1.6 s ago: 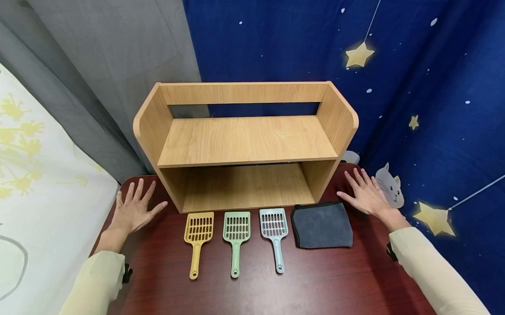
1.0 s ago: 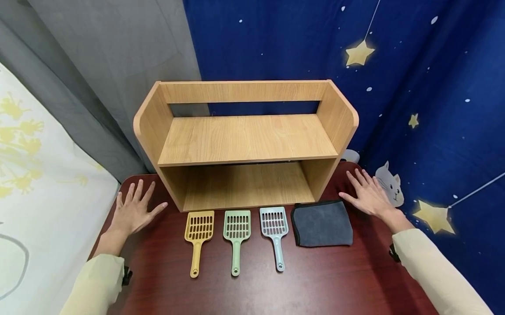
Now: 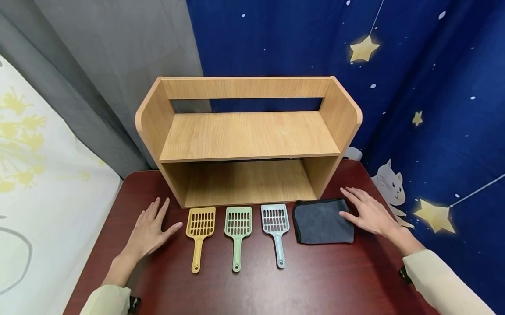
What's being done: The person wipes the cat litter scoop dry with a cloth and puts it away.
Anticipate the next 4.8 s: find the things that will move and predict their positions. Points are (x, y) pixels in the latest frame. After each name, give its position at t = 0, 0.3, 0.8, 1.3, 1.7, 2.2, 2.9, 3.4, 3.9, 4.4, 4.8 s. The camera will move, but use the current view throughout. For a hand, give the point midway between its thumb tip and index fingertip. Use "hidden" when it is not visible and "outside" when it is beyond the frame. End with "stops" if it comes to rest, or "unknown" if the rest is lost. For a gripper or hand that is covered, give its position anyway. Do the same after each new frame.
yellow litter scoop: (200, 232) (200, 232) (200, 232) (200, 232) (200, 232) (200, 232) (199, 230) (204, 224) (217, 216) (233, 208) (249, 207)
dark gray cloth with pink lining: (324, 221) (324, 221) (324, 221) (324, 221) (324, 221) (324, 222) (325, 221) (327, 219) (330, 216) (329, 210) (324, 206)
left hand: (169, 212) (175, 219) (187, 229) (188, 237) (190, 241) (189, 244) (186, 243) (188, 236) (201, 225) (215, 215) (229, 211)
right hand: (337, 202) (328, 210) (307, 211) (300, 209) (297, 210) (296, 211) (302, 203) (313, 196) (322, 196) (325, 193) (324, 191)

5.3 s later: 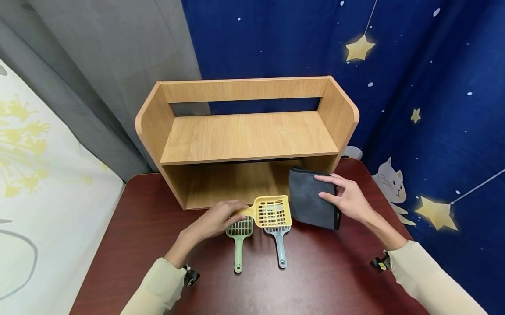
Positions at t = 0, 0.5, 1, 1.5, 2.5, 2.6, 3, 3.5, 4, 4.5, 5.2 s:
yellow litter scoop: (264, 212) (275, 217) (274, 219) (275, 218) (264, 211) (264, 209) (266, 206) (272, 199) (264, 202) (266, 203) (262, 205)
dark gray cloth with pink lining: (314, 199) (299, 202) (293, 200) (297, 200) (305, 211) (305, 210) (296, 214) (270, 224) (287, 216) (281, 219) (286, 215)
left hand: (243, 214) (256, 219) (254, 220) (254, 219) (244, 214) (242, 214) (245, 211) (253, 208) (245, 210) (246, 211) (241, 212)
right hand: (314, 187) (286, 191) (281, 196) (287, 195) (298, 188) (301, 187) (300, 186) (286, 197) (295, 188) (289, 190) (294, 189)

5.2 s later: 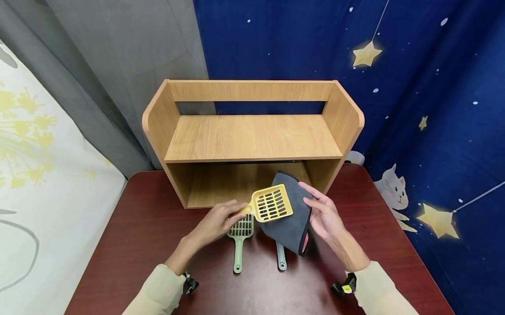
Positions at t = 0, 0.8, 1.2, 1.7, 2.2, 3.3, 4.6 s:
yellow litter scoop: (264, 206) (255, 210) (263, 213) (260, 214) (262, 212) (264, 208) (264, 191)
dark gray cloth with pink lining: (288, 216) (304, 202) (292, 214) (281, 219) (290, 215) (298, 213) (275, 219)
right hand: (296, 191) (303, 190) (279, 195) (262, 201) (277, 196) (293, 190) (271, 207)

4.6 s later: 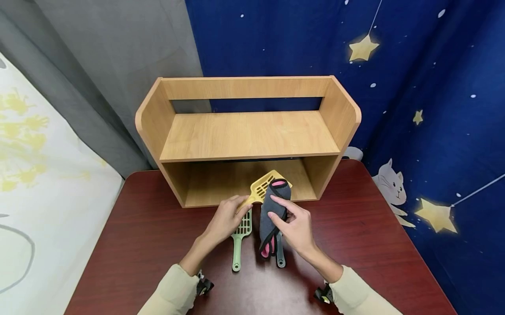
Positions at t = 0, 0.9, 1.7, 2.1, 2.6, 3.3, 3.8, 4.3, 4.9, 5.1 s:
yellow litter scoop: (261, 190) (262, 190) (255, 202) (244, 180) (219, 143) (200, 127) (192, 125) stops
dark gray cloth with pink lining: (273, 218) (269, 221) (294, 207) (299, 208) (307, 210) (308, 213) (306, 214) (305, 214) (306, 209) (308, 207)
left hand: (246, 202) (246, 203) (236, 211) (223, 191) (200, 153) (186, 142) (180, 139) (187, 141) (190, 136) (198, 147)
right hand: (268, 206) (262, 208) (296, 192) (301, 193) (307, 195) (309, 198) (307, 200) (305, 199) (306, 195) (308, 194)

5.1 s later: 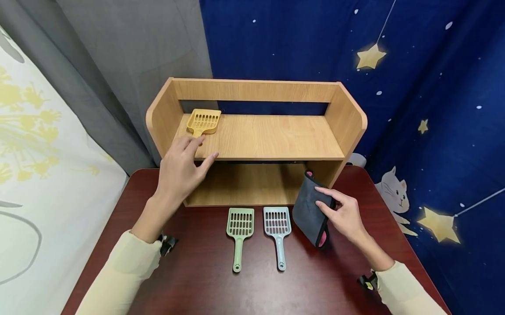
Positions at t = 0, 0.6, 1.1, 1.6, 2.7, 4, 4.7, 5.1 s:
green litter scoop: (240, 231) (240, 231) (240, 231) (240, 231) (239, 226) (257, 222) (273, 221) (281, 224)
dark gray cloth with pink lining: (312, 210) (325, 207) (330, 208) (331, 211) (331, 213) (322, 207) (306, 208) (286, 200)
left hand: (206, 147) (220, 189) (226, 217) (232, 229) (227, 235) (242, 225) (258, 221) (265, 224)
right hand: (313, 197) (325, 195) (332, 196) (333, 198) (333, 201) (322, 196) (296, 197) (281, 196)

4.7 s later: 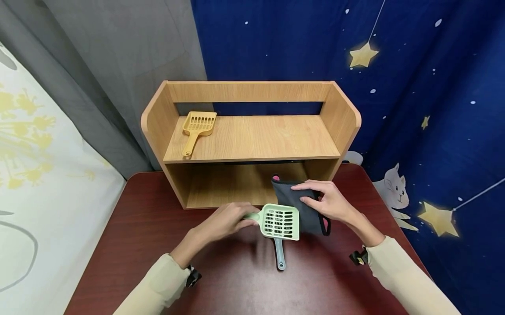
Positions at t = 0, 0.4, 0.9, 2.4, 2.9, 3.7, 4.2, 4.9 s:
green litter scoop: (271, 220) (278, 223) (267, 220) (267, 207) (276, 204) (273, 208) (277, 207) (265, 208)
dark gray cloth with pink lining: (303, 207) (283, 199) (298, 205) (305, 211) (280, 225) (300, 218) (304, 214) (310, 208)
left hand: (256, 221) (263, 224) (251, 221) (249, 212) (259, 209) (256, 212) (259, 212) (250, 213)
right hand: (293, 196) (278, 196) (291, 195) (307, 186) (289, 195) (302, 187) unknown

